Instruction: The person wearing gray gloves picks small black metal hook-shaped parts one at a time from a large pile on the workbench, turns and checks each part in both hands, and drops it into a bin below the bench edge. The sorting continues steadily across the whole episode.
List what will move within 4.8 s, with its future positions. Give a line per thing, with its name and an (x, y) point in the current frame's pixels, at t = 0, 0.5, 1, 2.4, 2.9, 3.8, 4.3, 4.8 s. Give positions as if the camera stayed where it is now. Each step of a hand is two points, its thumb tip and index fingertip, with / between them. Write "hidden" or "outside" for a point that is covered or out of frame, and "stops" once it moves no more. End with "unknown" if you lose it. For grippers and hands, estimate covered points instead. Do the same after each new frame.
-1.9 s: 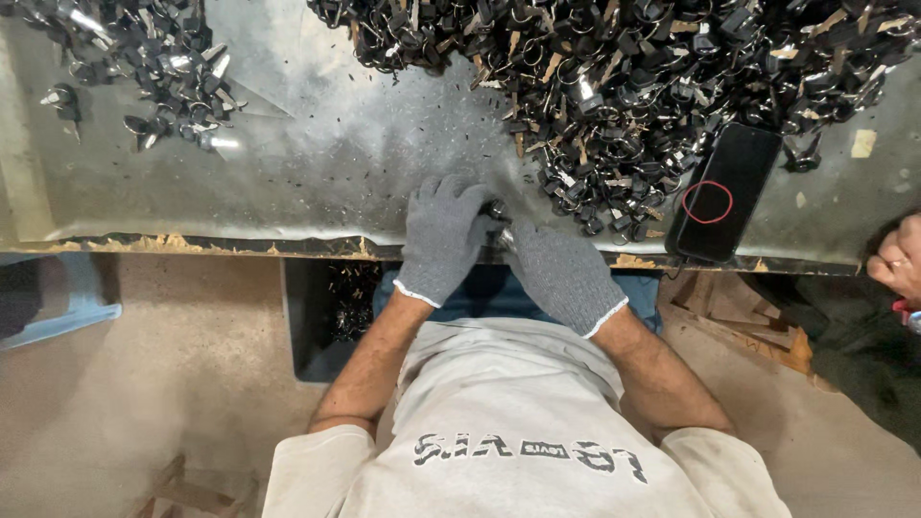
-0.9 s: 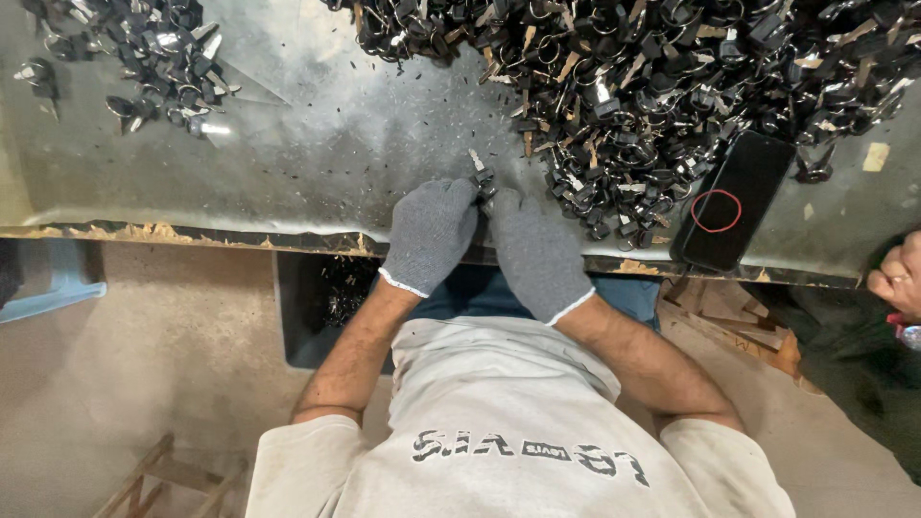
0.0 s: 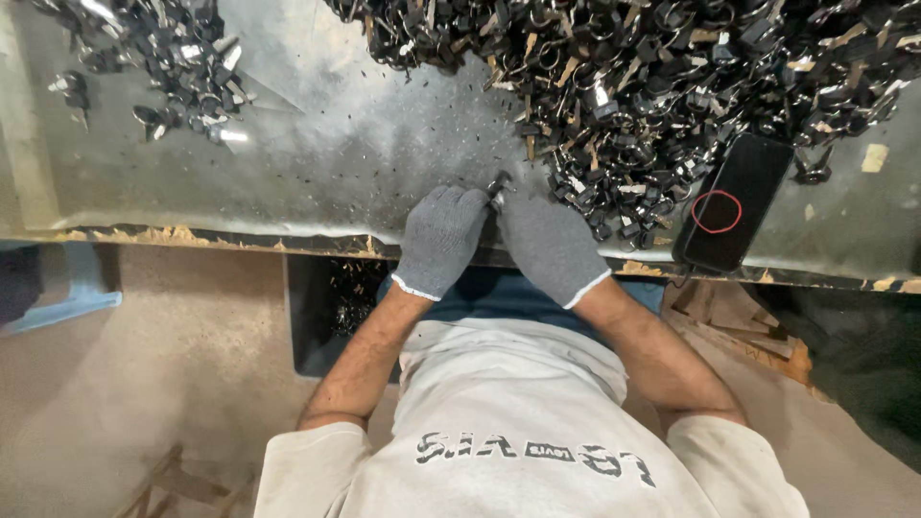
left hand: (482, 213)/(481, 203) (474, 216)/(481, 183) (480, 216)/(476, 206) (482, 203)/(484, 187) (481, 205)/(484, 189) (482, 209)/(474, 208) (485, 213)/(472, 214) (522, 157)/(521, 126)
right hand: (505, 219)/(518, 204) (500, 221)/(517, 217) (505, 227)/(520, 201) (508, 215)/(518, 193) (510, 205)/(521, 176) (508, 224)/(519, 206) (506, 216)/(521, 204) (518, 231)/(529, 174)

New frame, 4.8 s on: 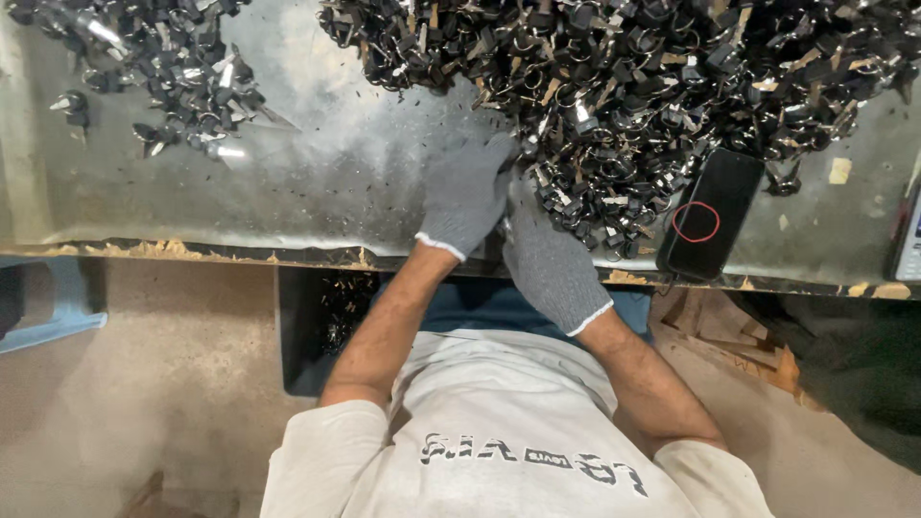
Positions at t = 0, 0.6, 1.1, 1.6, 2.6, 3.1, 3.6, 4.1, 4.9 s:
black-headed keys on a ring: (511, 155) (486, 203) (484, 192) (489, 214) (485, 204) (468, 200) (478, 194) (482, 197) (486, 188)
small metal hand tool: hidden hidden (484, 231) (500, 226) (492, 262) (499, 230) hidden hidden (482, 218)
left hand: (510, 174)/(508, 144) (474, 218)/(471, 212) (466, 224)/(468, 188) (475, 227)/(466, 220) (467, 220)/(481, 188) (472, 220)/(457, 200) (468, 227)/(471, 213) (470, 224)/(471, 211) (466, 228)/(472, 199)
right hand: (508, 245)/(516, 190) (502, 223)/(511, 210) (495, 233)/(507, 212) (498, 239)/(511, 213) (494, 274)/(491, 232) (499, 248)/(517, 207) (496, 227)/(499, 213) (496, 229)/(505, 198) (484, 237)/(491, 213)

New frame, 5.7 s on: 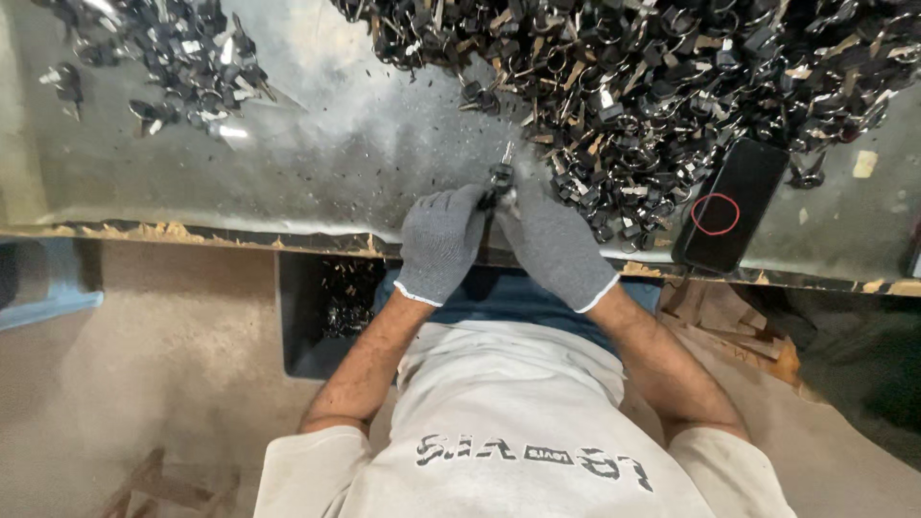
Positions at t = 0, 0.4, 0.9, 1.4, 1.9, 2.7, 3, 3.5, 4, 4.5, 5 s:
black-headed keys on a ring: (499, 178) (496, 191) (366, 137) (269, 117) stops
black-headed keys on a ring: (479, 98) (479, 98) (479, 98) (520, 199) (501, 170) (497, 173) (502, 170) (502, 173) (494, 171) (493, 199) (493, 186)
small metal hand tool: (507, 201) (504, 207) (501, 214) (501, 207) (500, 200) (502, 220) hidden hidden hidden (508, 212) (503, 211)
left hand: (480, 213)/(478, 184) (486, 225)/(483, 216) (426, 163)/(416, 152) (516, 210)/(511, 191) (478, 204)/(479, 187) (484, 203)/(475, 180) (476, 205)/(476, 198) (473, 208)/(472, 174) (471, 210)/(484, 185) (479, 207)/(468, 203) (483, 227)/(476, 224)
right hand: (504, 212)/(525, 160) (509, 229)/(526, 219) (497, 226)/(512, 176) (517, 230)/(531, 207) (497, 223)/(511, 167) (512, 225)/(524, 205) (508, 211)/(515, 197) (500, 216)/(514, 198) (493, 231)/(501, 219) (512, 219)/(522, 204) (500, 232)/(512, 208)

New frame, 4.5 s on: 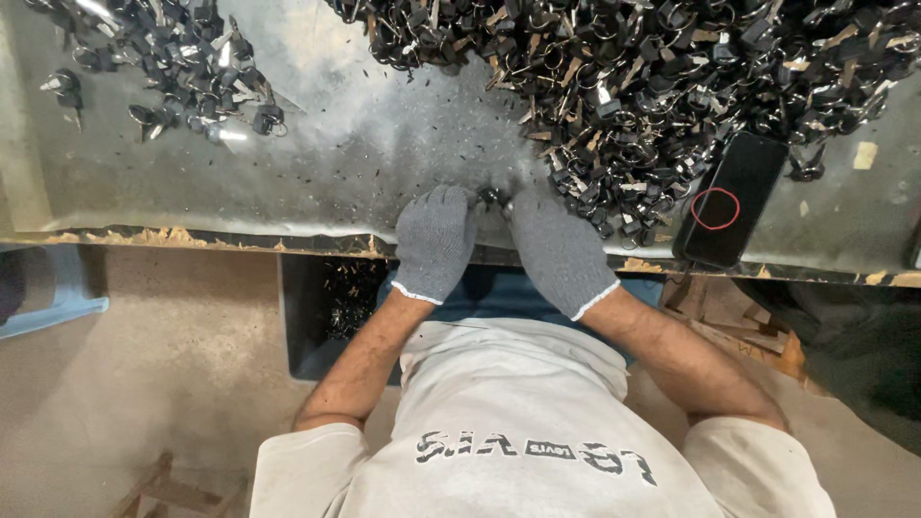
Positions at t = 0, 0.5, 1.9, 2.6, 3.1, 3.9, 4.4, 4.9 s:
black-headed keys on a ring: (492, 197) (491, 190) (474, 180) (481, 180) (498, 174) (499, 193) (341, 150) (251, 136)
left hand: (479, 205)/(468, 202) (483, 225)/(476, 223) (476, 204)/(478, 194) (473, 203)/(478, 184) (469, 212)/(480, 182) (480, 223)/(469, 220) (417, 151)/(414, 131) (496, 181)/(485, 140)
right hand: (511, 217)/(521, 202) (500, 230)/(512, 205) (507, 209)/(512, 193) (500, 210)/(509, 193) (503, 213)/(511, 208) (494, 231)/(509, 223) (504, 220)/(519, 200) (512, 227)/(528, 182)

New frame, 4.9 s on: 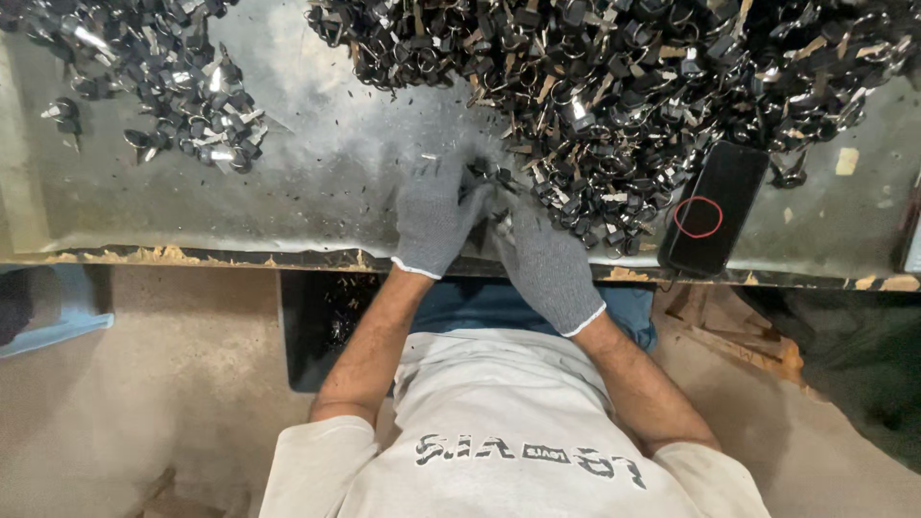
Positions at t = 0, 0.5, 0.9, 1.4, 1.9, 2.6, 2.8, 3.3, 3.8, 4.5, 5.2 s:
black-headed keys on a ring: (484, 171) (468, 162) (478, 170) (481, 187) (482, 190) (475, 186) (476, 181) (475, 189) (481, 202) (482, 205) (497, 200)
small metal hand tool: (504, 223) (498, 221) (495, 217) (492, 213) (488, 210) (480, 212) (478, 213) (491, 228) (495, 220) (494, 229) (507, 223)
left hand: (482, 194)/(470, 155) (471, 184)/(448, 121) (475, 185)/(467, 155) (463, 215)/(461, 203) (465, 218)/(465, 201) (462, 222)/(469, 197) (461, 217)/(464, 186) (464, 223)/(455, 210) (468, 232)/(469, 198) (469, 240)/(459, 188) (475, 215)/(469, 187)
right hand: (500, 238)/(514, 194) (493, 239)/(506, 193) (493, 234)/(504, 196) (487, 224)/(497, 188) (493, 226)/(502, 205) (487, 228)/(504, 214) (481, 228)/(488, 203) (496, 237)/(511, 211) (494, 231)/(508, 214) (492, 248)/(505, 192) (506, 245)/(525, 230)

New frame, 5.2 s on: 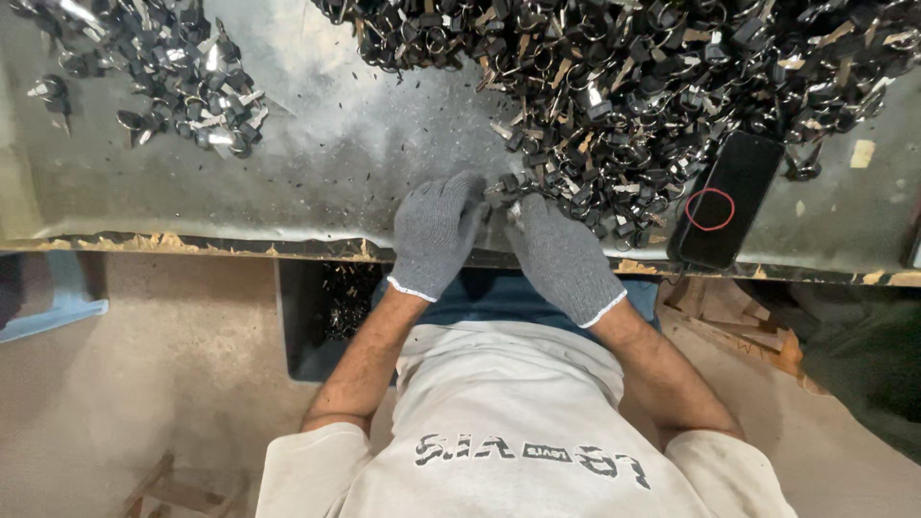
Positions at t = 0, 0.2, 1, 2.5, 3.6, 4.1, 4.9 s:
black-headed keys on a ring: (505, 189) (501, 189) (486, 189) (387, 161) (210, 171) stops
left hand: (481, 203)/(476, 175) (493, 197)/(511, 168) (473, 213)/(468, 204) (421, 188)/(412, 175) (493, 232)/(481, 203) (489, 202)/(478, 175) (476, 209)/(474, 198)
right hand: (512, 234)/(532, 219) (509, 238)/(524, 214) (501, 220)/(515, 197) (501, 224)/(514, 202) (509, 214)/(526, 191) (514, 226)/(534, 200) (501, 216)/(512, 190)

